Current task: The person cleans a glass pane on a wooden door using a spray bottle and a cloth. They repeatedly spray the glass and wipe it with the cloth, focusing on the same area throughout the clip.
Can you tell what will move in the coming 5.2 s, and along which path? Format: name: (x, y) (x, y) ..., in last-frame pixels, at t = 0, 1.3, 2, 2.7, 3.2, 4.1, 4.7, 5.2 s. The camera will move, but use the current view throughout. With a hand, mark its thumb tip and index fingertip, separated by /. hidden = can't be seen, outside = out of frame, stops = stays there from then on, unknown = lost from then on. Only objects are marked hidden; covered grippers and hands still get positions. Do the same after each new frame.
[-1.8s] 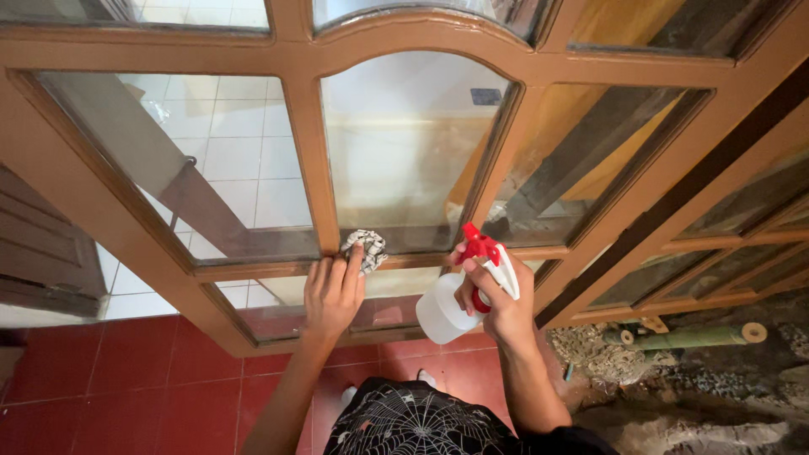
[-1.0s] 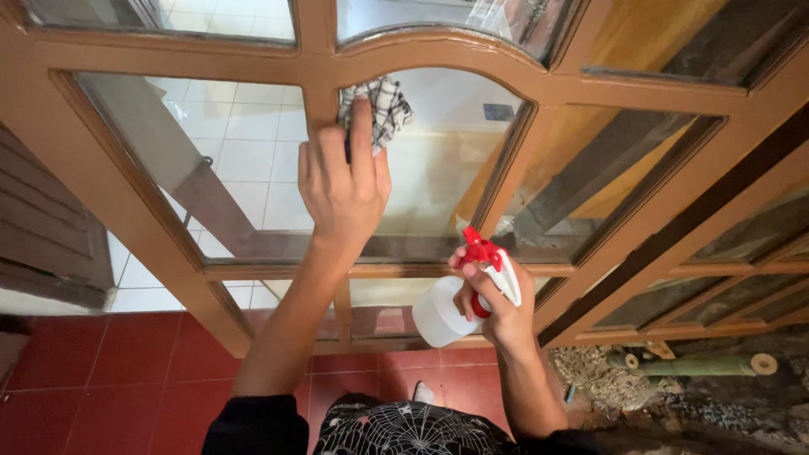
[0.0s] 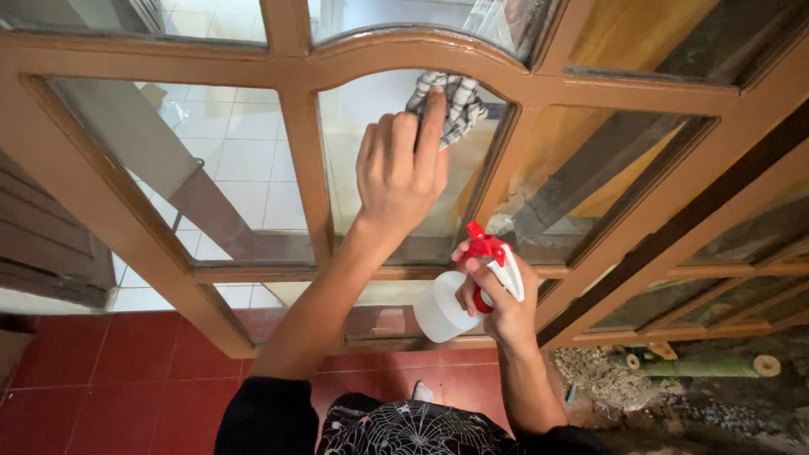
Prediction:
black-and-white checkered cloth: (447, 107) (431, 231) (411, 208) (380, 108) (374, 233) (411, 180) (424, 134) (435, 224)
white spray bottle with red nozzle: (461, 289) (481, 308) (471, 303) (460, 300) (458, 296) (465, 295) (472, 296) (477, 299)
left hand: (434, 131)/(434, 91) (414, 240)/(424, 220) (394, 226)/(404, 198) (379, 135)/(367, 96) (368, 249)/(364, 225) (400, 203)/(400, 170) (415, 163)/(414, 125) (422, 238)/(426, 214)
right hand: (473, 265)/(466, 250) (494, 282)/(487, 266) (479, 278)/(475, 263) (469, 274)/(463, 258) (467, 271)/(461, 255) (474, 272)/(469, 256) (483, 272)/(477, 256) (488, 276)/(482, 259)

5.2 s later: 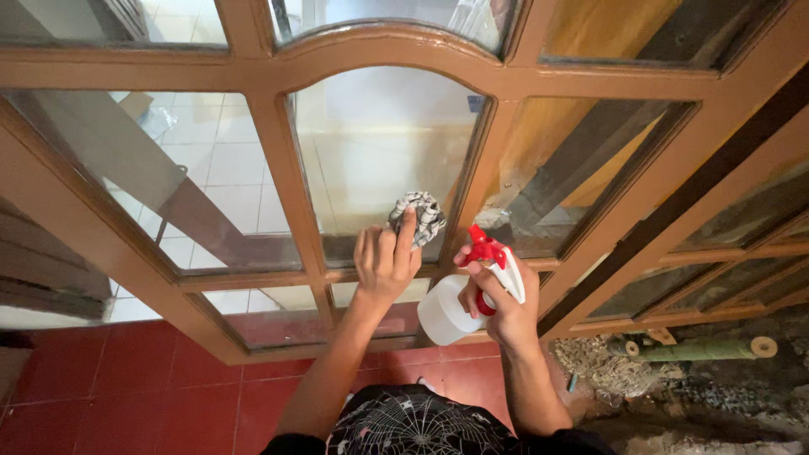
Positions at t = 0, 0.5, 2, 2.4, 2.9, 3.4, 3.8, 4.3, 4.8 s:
black-and-white checkered cloth: (418, 217) (466, 116) (346, 109) (324, 115) (369, 221) (388, 256) (394, 297) (423, 303) (464, 294)
white spray bottle with red nozzle: (464, 292) (473, 288) (467, 286) (460, 282) (456, 284) (458, 302) (486, 337) (495, 365) (537, 345)
left hand: (406, 232)/(409, 207) (450, 146)/(454, 105) (346, 137)/(327, 101) (324, 141)/(305, 110) (365, 240)/(357, 212) (383, 276)/(379, 251) (381, 287)/(387, 273) (404, 288)/(420, 276) (445, 279)/(461, 271)
right hand: (474, 268)/(468, 251) (485, 264)/(479, 248) (480, 264)/(474, 247) (473, 259)/(467, 245) (466, 263)/(461, 247) (468, 282)/(459, 268) (480, 330)/(471, 318) (486, 357)/(480, 348) (528, 341)/(521, 336)

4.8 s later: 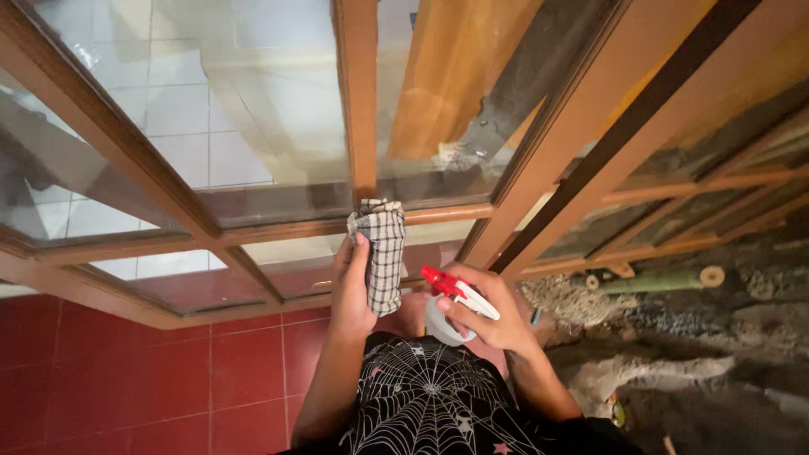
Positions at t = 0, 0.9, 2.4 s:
black-and-white checkered cloth: (382, 253) (413, 244) (408, 49)
white spray bottle with red nozzle: (451, 307) (494, 291) (462, 254)
left hand: (360, 236)/(380, 227) (393, 229)/(402, 216) (398, 78)/(387, 33)
right hand: (441, 303)/(437, 297) (485, 290)/(471, 278) (467, 243)/(455, 231)

